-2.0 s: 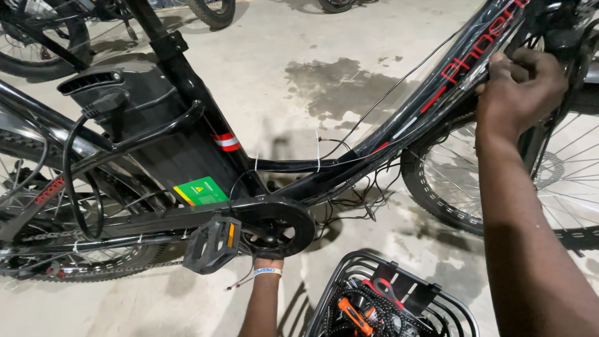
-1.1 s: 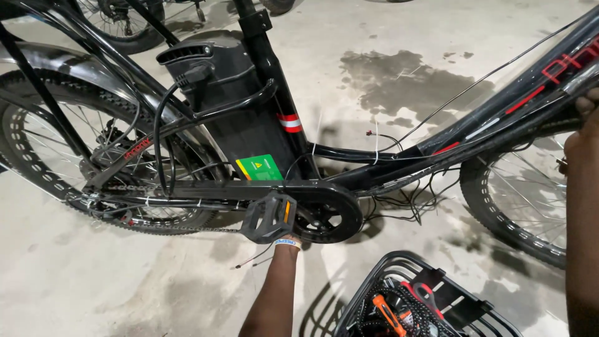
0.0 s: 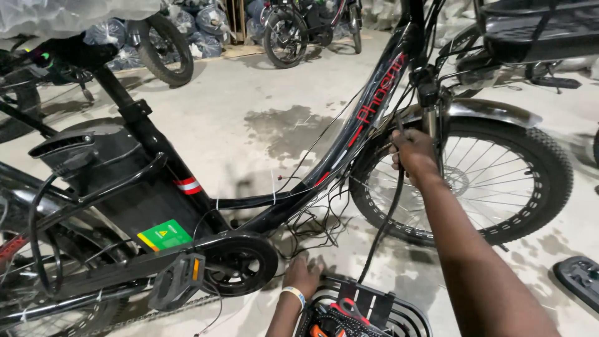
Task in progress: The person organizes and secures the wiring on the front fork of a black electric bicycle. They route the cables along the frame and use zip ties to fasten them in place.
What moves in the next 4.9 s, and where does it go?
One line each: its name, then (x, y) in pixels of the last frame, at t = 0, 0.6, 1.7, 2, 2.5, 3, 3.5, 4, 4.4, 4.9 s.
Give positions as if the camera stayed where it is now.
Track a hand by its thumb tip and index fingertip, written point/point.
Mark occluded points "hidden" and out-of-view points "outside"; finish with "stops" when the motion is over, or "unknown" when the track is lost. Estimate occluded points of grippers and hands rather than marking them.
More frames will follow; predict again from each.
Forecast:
thick black wrapped cable: (386, 223) (402, 216) (449, 197) (470, 212) (479, 224) (472, 231) (417, 227) (428, 183) (414, 178) (442, 194)
bunch of thin black wires: (408, 103) (408, 103) (422, 110) (442, 119) (450, 132) (450, 134) (410, 123) (435, 119) (413, 110) (404, 113)
left hand: (318, 267)/(308, 260) (396, 178)/(370, 175) (407, 120)/(424, 99) (432, 127)/(430, 125) (398, 162)/(373, 143) (360, 167)/(363, 166) (411, 108)/(419, 94) (422, 120)/(433, 129) (403, 130)/(406, 145) (400, 112)/(403, 125)
right hand: (394, 133)/(393, 141) (403, 132)/(404, 137) (403, 158)/(408, 175) (436, 164)/(435, 174) (431, 154)/(438, 172) (432, 164)/(436, 179) (378, 191)/(392, 191) (437, 85)/(430, 101) (413, 106)/(409, 113) (399, 129)/(405, 120)

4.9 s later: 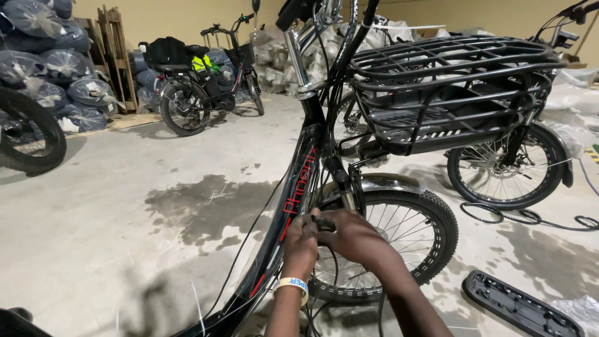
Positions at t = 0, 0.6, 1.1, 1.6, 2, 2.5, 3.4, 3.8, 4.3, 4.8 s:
thick black wrapped cable: (382, 304) (356, 276) (351, 272) (366, 266) (361, 267) (348, 284) (366, 263) (367, 266) (358, 317) (345, 316)
bunch of thin black wires: (318, 211) (327, 196) (332, 189) (335, 196) (323, 196) (325, 203) (324, 193) (326, 199) (348, 236) (348, 215)
bicycle front wheel and fork: (376, 243) (376, 243) (376, 243) (376, 243) (372, 237) (392, 248) (383, 247) (374, 240) (392, 242) (392, 242)
left hand: (315, 213)/(319, 221) (322, 215)/(333, 222) (335, 203)/(343, 214) (333, 210)/(343, 227) (319, 212)/(329, 228) (323, 212)/(333, 226) (319, 204)/(333, 218) (321, 213)/(337, 228) (346, 243)/(360, 265) (342, 232)/(352, 215)
right hand: (321, 239)/(321, 221) (337, 194)/(361, 173) (357, 187)/(364, 177) (344, 200)/(364, 187) (346, 212)/(351, 206) (328, 220)/(340, 219) (353, 219)/(354, 212) (358, 212)/(358, 211) (353, 206)/(340, 217) (345, 257)/(347, 251)

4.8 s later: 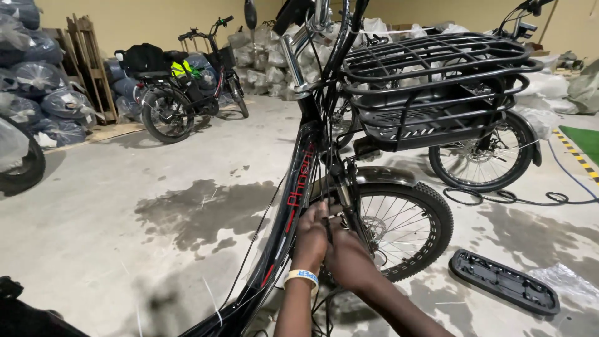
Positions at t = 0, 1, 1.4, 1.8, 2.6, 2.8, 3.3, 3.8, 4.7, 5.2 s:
thick black wrapped cable: (329, 298) (360, 247) (358, 258) (355, 268) (357, 266) (355, 263) (337, 263) (337, 266) (360, 293) (342, 278)
bunch of thin black wires: (327, 204) (333, 172) (322, 181) (317, 189) (319, 200) (321, 198) (313, 202) (312, 206) (310, 212) (322, 209)
left hand: (322, 221)/(331, 205) (323, 179)/(329, 184) (321, 189)/(329, 190) (312, 199)/(324, 202) (326, 212)/(316, 205) (329, 209)/(323, 204) (323, 213)/(323, 211) (321, 216)/(316, 210) (320, 226)/(319, 225) (336, 223)/(335, 225)
right hand: (326, 243)/(328, 238) (351, 182)/(346, 188) (342, 190)/(332, 196) (331, 196)/(325, 198) (337, 207)/(332, 212) (339, 208)/(328, 212) (335, 221)/(325, 201) (337, 219)/(326, 206) (338, 223)/(337, 211) (342, 233)/(331, 219)

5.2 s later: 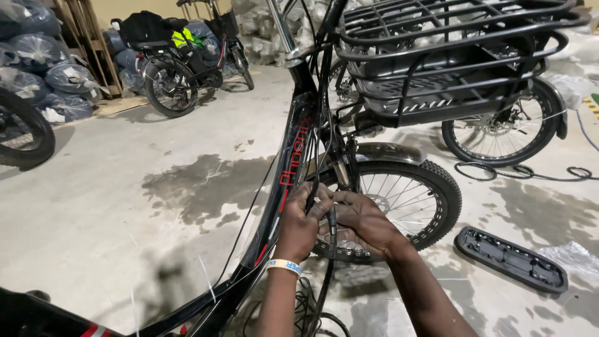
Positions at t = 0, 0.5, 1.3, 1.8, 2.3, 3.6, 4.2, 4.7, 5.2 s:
thick black wrapped cable: (330, 262) (352, 269) (373, 312) outside outside (378, 334) (370, 327) outside outside
bunch of thin black wires: (314, 189) (315, 193) (340, 239) (329, 253) (315, 258) (328, 256) (324, 249) (313, 255) (315, 262)
left hand: (328, 205)/(326, 207) (326, 203)/(327, 202) (345, 285)/(360, 296) (336, 286)/(353, 272) (323, 281)/(336, 290) (334, 302)/(334, 299) (331, 289)/(332, 280) (335, 289)/(332, 285) (338, 295)/(338, 289)
right hand: (336, 215)/(328, 199) (336, 219)/(326, 217) (345, 241)/(341, 241) (353, 252)/(335, 234) (331, 287)/(312, 276) (352, 290)/(336, 298) (353, 293)/(343, 288) (350, 302)/(336, 281) (352, 297)/(343, 303)

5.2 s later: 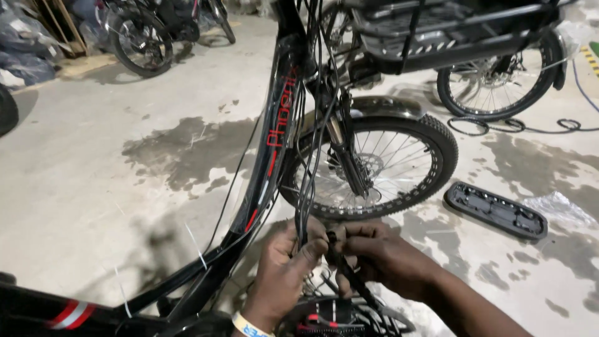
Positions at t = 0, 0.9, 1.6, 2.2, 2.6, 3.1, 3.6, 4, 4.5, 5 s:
thick black wrapped cable: (360, 288) (371, 280) (348, 240) (380, 276) (359, 280) (376, 283) (368, 277) (361, 286) (355, 280) (349, 280)
bunch of thin black wires: (302, 213) (309, 211) (305, 204) (320, 203) (315, 204) (310, 209) (316, 209) (316, 212) (309, 209) (310, 208)
left hand: (328, 244)/(327, 239) (326, 239)/(326, 237) (336, 240)/(323, 224) (337, 253)/(327, 249) (339, 257)/(327, 257) (339, 246)/(331, 234) (336, 256)/(325, 254) (338, 261)/(329, 253) (326, 247)/(324, 238) (307, 251)/(313, 241)
right hand: (342, 246)/(333, 252) (339, 233)/(336, 229) (341, 238)/(336, 226) (349, 233)/(342, 227) (349, 258)/(342, 246) (344, 238)/(340, 225) (348, 239)/(342, 228) (351, 260)/(335, 244) (340, 247)/(333, 243) (331, 232)/(329, 222)

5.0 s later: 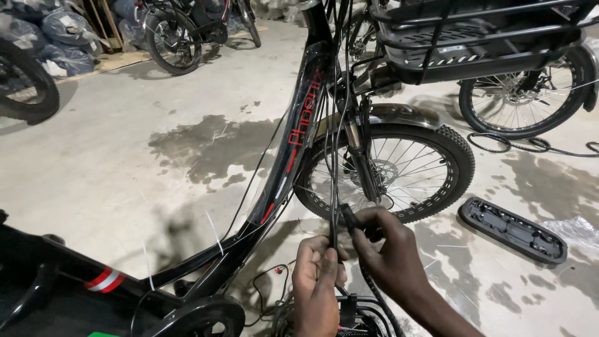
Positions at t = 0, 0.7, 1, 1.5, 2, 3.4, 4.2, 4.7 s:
thick black wrapped cable: (370, 281) (359, 304) (352, 293) (362, 305) (358, 311) (350, 268) (330, 261) (348, 312)
bunch of thin black wires: (334, 211) (350, 215) (348, 211) (355, 218) (347, 224) (341, 221) (323, 224) (329, 219)
left hand: (330, 250)/(335, 242) (350, 252)/(340, 226) (348, 252)/(346, 224) (360, 254)/(352, 242) (354, 261)/(350, 252) (339, 251)/(339, 240) (320, 259)/(331, 253) (322, 246)/(331, 247)
right hand: (354, 235)/(352, 225) (352, 252)/(352, 246) (348, 252)/(352, 244) (354, 257)/(351, 247) (360, 263)/(352, 252) (354, 241)/(355, 242) (336, 251)/(333, 245) (330, 250)/(334, 250)

